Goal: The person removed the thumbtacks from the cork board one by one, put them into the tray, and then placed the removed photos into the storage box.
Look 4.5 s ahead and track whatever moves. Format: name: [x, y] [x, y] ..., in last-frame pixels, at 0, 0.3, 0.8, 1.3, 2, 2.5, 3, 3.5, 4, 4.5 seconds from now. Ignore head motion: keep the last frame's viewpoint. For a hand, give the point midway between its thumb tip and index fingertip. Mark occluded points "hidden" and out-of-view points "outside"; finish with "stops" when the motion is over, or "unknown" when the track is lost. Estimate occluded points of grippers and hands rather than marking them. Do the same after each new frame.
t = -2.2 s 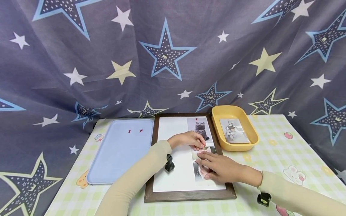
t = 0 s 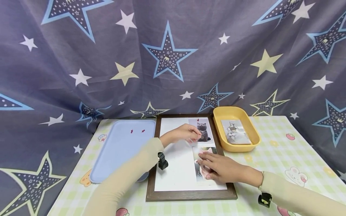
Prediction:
red thumbtack: [201, 135] [190, 128] [171, 122] hidden hidden hidden hidden hidden hidden hidden
left hand: [195, 136] [186, 129] [167, 122] [152, 124] [144, 132] stops

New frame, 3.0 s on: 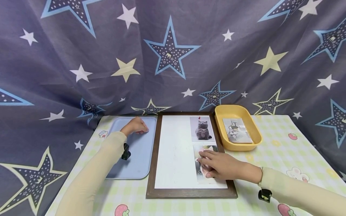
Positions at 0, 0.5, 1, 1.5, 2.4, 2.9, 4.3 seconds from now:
left hand: [144, 130] [143, 130] [143, 131] [144, 131] [155, 122] [173, 126] [192, 139]

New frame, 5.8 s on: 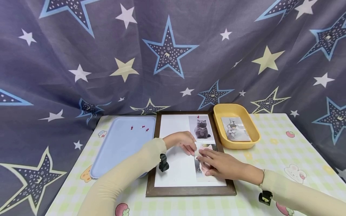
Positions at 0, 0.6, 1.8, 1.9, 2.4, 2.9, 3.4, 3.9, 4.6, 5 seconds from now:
pink and white kitten photo: [207, 161] [207, 161] [208, 162] [208, 161] [208, 161] [208, 161] [205, 155] [204, 153] [208, 144] [213, 135]
left hand: [192, 148] [193, 151] [192, 151] [192, 151] [193, 151] [193, 151] [192, 143] [192, 141] [194, 130] [199, 124]
right hand: [197, 164] [196, 163] [245, 113] [246, 115] [246, 122] stops

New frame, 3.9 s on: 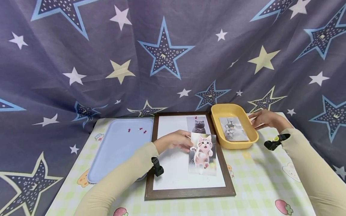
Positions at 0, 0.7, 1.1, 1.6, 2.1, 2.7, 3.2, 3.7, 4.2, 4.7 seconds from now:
pink and white kitten photo: [203, 154] [206, 145] [211, 136] [213, 126] [216, 122] [219, 123] [222, 123] [225, 125] [225, 125] [227, 126]
left hand: [190, 143] [192, 131] [196, 125] [199, 118] [202, 114] [206, 115] [210, 116] [212, 117] [214, 117] [214, 119]

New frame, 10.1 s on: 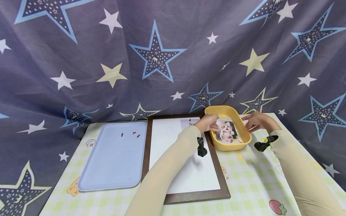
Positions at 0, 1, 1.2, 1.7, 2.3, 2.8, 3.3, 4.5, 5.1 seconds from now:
left hand: [212, 120] [213, 119] [210, 117] [196, 114] [184, 113] [182, 116] [183, 116] [186, 120] [186, 121]
right hand: [238, 124] [239, 124] [238, 124] [237, 121] [200, 119] [187, 134] [186, 136] stops

